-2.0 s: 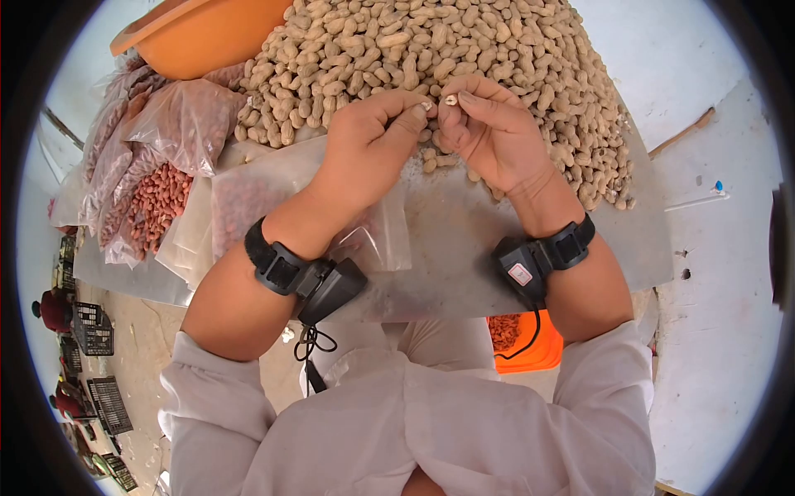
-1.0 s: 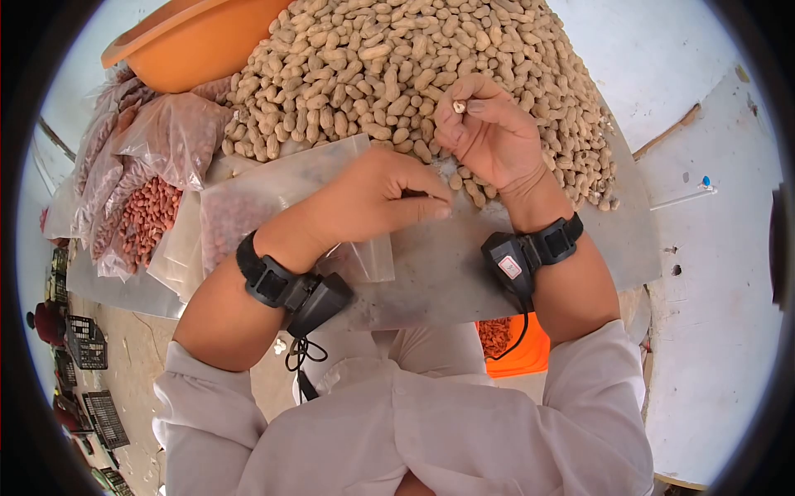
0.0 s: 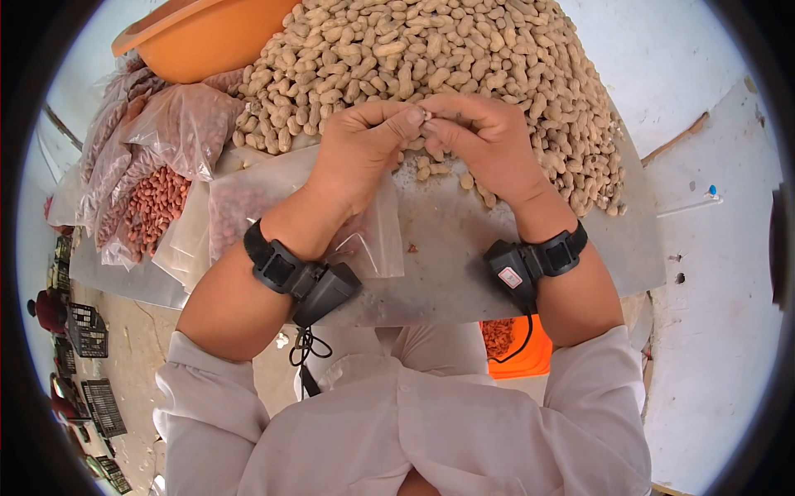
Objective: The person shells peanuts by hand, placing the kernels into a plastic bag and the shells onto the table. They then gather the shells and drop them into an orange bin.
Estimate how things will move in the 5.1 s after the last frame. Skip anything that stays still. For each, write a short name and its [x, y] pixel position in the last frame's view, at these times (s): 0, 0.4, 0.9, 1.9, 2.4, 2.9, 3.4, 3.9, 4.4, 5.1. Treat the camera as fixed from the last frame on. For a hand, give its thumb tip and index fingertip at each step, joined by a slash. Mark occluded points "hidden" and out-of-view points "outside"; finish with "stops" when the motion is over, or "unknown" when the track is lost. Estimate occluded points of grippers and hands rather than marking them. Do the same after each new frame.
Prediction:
small cracked peanut: [426, 115] [427, 125] [419, 130] [422, 116] [422, 116] [422, 114] [421, 114] [419, 115] [418, 121] [423, 113]
left hand: [415, 111]/[424, 116] [416, 125]/[425, 124] [411, 132]/[417, 126] [405, 112]/[418, 113] [409, 114]/[412, 119] [392, 118]/[405, 115] [397, 108]/[405, 113] [408, 117]/[412, 114] [408, 119]/[411, 117] [401, 109]/[407, 118]
right hand: [435, 130]/[421, 116] [437, 132]/[431, 117] [431, 137]/[426, 122] [439, 107]/[422, 106] [431, 120]/[421, 109] [430, 118]/[416, 106] [430, 118]/[415, 106] [427, 121]/[412, 109] [424, 125]/[411, 117] [431, 116]/[418, 106]

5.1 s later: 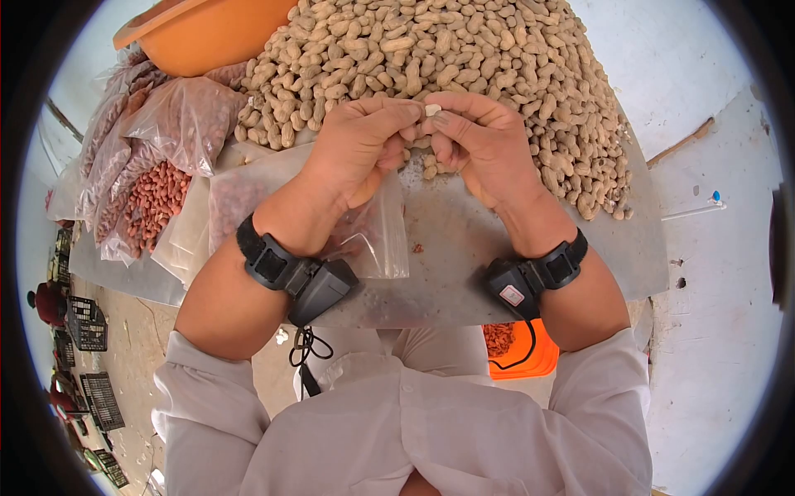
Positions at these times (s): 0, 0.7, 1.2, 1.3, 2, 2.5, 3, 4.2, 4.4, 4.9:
clear zip bag with kernels: [363, 233] [363, 233] [363, 233] [363, 233] [363, 233] [363, 233] [363, 233] [363, 233] [355, 221] [348, 208]
left hand: [409, 106]/[416, 116] [410, 104]/[413, 113] [401, 103]/[423, 105] [401, 101]/[424, 103] [377, 76]/[384, 101] [343, 74]/[373, 84] [331, 69]/[388, 86] [347, 71]/[353, 51] [340, 65]/[350, 48] [301, 50]/[327, 51]
right hand: [441, 114]/[427, 103] [446, 113]/[432, 100] [457, 105]/[438, 98] [458, 105]/[440, 98] [402, 214]/[406, 200] [416, 181]/[421, 182] [429, 111]/[396, 145] [411, 185]/[405, 187] [392, 190]/[386, 193] [356, 183]/[342, 187]

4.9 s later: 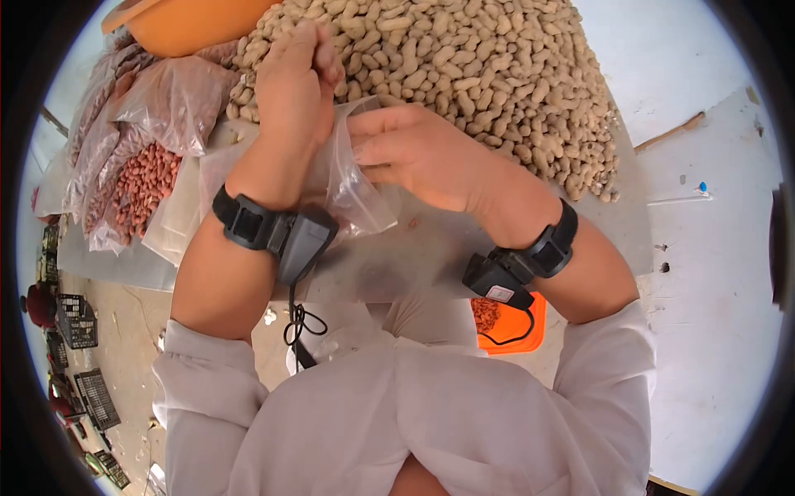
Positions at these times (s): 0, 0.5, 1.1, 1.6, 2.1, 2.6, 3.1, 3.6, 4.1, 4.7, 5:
clear zip bag with kernels: [347, 184] [369, 201] stops
long peanut pod: hidden hidden hidden [448, 86] [429, 109] [433, 121] [448, 94] [432, 101] [435, 105] [432, 98] [430, 95]
left hand: [302, 27]/[327, 29] [400, 86]/[406, 67] [418, 92]/[420, 89] [427, 102]/[412, 101] [419, 109]/[407, 91] [420, 122]/[419, 90] [428, 100]/[425, 97] [428, 100]/[423, 101] [430, 114]/[426, 100] [425, 96]/[422, 92] [420, 90]/[427, 92]
right hand: [357, 158]/[342, 163] [466, 96]/[465, 80] [465, 108]/[465, 100] [458, 94]/[447, 81] [431, 119]/[445, 120] [433, 135]/[450, 134] [462, 94]/[450, 105] [434, 107]/[438, 110] [431, 120]/[443, 122] [436, 103]/[437, 109] [454, 87]/[443, 98]

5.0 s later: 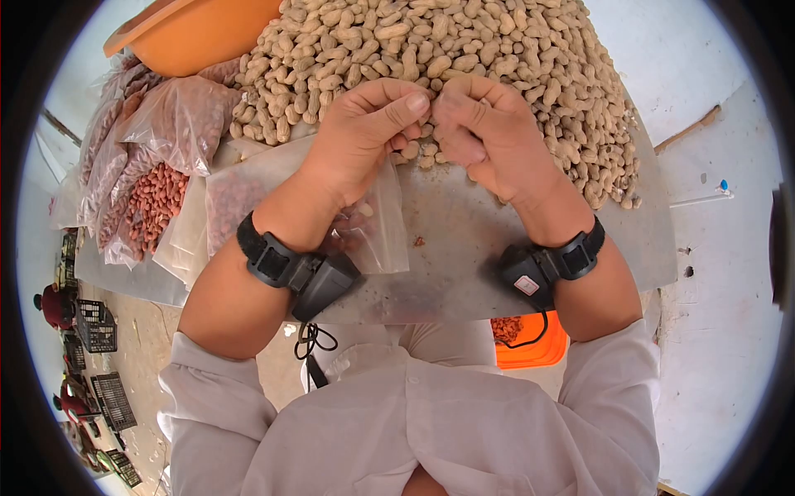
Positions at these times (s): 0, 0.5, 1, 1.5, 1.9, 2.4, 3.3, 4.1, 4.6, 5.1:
long peanut pod: [426, 104] [423, 99] [419, 95] [421, 100] [426, 96] [435, 89] [421, 100] [429, 192] stops
tan peanut pod: hidden hidden hidden hidden hidden hidden hidden hidden [430, 110] [439, 95]
left hand: [415, 100]/[424, 101] [441, 136]/[445, 111] [418, 97]/[425, 88] [420, 102]/[422, 100] [410, 99]/[419, 97] [406, 94]/[414, 85] [404, 104]/[417, 110] [375, 83]/[395, 81] [389, 83]/[408, 83] [418, 100]/[426, 91]
right hand: [449, 93]/[439, 107] [461, 79]/[420, 85] [432, 114]/[424, 100] [430, 117]/[427, 110] [434, 102]/[423, 108] [448, 90]/[436, 85] [437, 108]/[433, 93] [414, 170]/[411, 154] [442, 116]/[433, 109] [444, 97]/[433, 86]

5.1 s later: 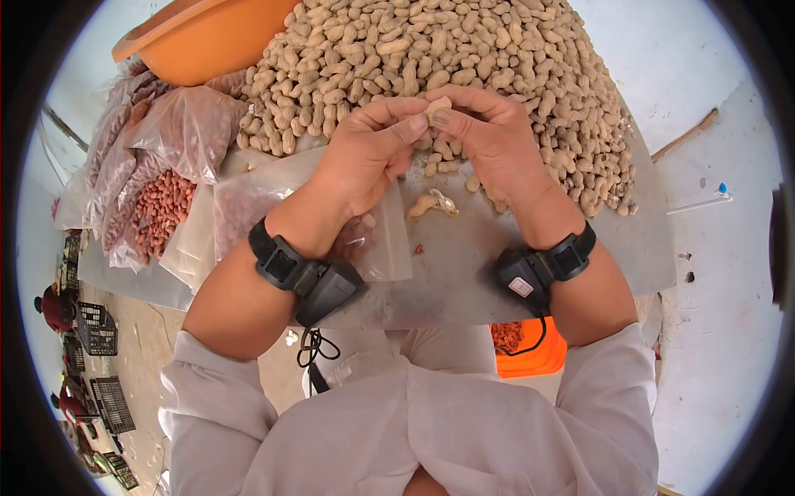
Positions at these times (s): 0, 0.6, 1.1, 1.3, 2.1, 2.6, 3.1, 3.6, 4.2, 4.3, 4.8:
handful of red peanut kernels: hidden hidden hidden hidden hidden hidden [388, 147] [398, 146] [396, 144] [395, 145] [362, 129]
tan peanut pod: [437, 109] [431, 117] [427, 115] [427, 116] [425, 116] [431, 109] [418, 119] [420, 125] [415, 130] [416, 131] [428, 169]
left hand: [417, 114]/[425, 105] [435, 125]/[436, 103] [429, 123]/[432, 100] [428, 126]/[430, 104] [422, 116]/[429, 124] [411, 105]/[423, 112] [397, 109]/[414, 118] [407, 120]/[407, 136] [404, 123]/[409, 137] [404, 124]/[407, 137] [370, 106]/[390, 96]
right hand: [442, 112]/[432, 101] [431, 125]/[423, 122] [426, 126]/[417, 121] [428, 126]/[420, 117] [432, 139]/[414, 115] [431, 128]/[423, 101] [438, 131]/[418, 108] [434, 136]/[417, 113] [433, 132]/[427, 122] [434, 132]/[428, 122] [442, 163]/[432, 152]

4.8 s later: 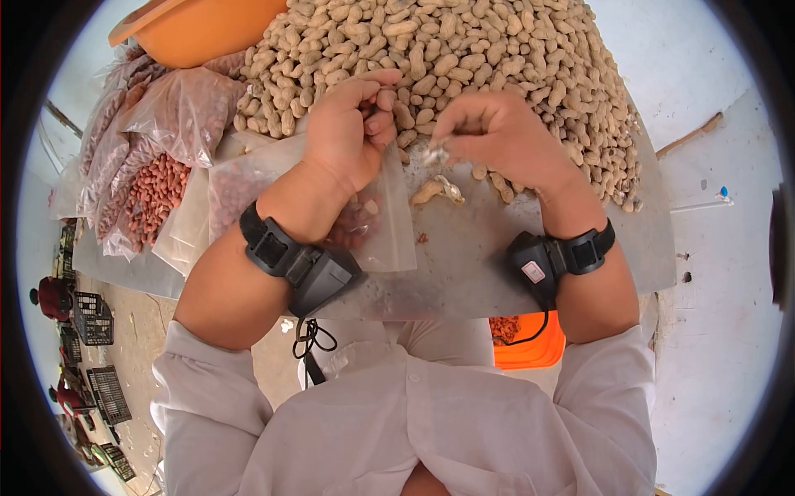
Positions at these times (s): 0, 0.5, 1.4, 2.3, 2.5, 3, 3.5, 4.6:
handful of red peanut kernels: [366, 110] [378, 114] hidden hidden hidden hidden hidden [403, 128]
tan peanut pod: [436, 154] [444, 186] stops
short peanut pod: hidden [433, 155] [434, 91] [431, 103] [434, 109] [437, 83] [432, 93] [423, 104]
left hand: [376, 86]/[397, 77] [388, 82]/[406, 84] [425, 97]/[430, 93] [437, 112]/[435, 113] [436, 115]/[437, 118] [431, 97]/[441, 88] [436, 101]/[441, 107] [409, 107]/[423, 110]
right hand: [450, 148]/[440, 137] [447, 157]/[432, 150] [449, 105]/[453, 97] [434, 122]/[424, 102] [431, 118]/[426, 109] [440, 102]/[428, 96] [445, 111]/[440, 111] [442, 113]/[437, 102]

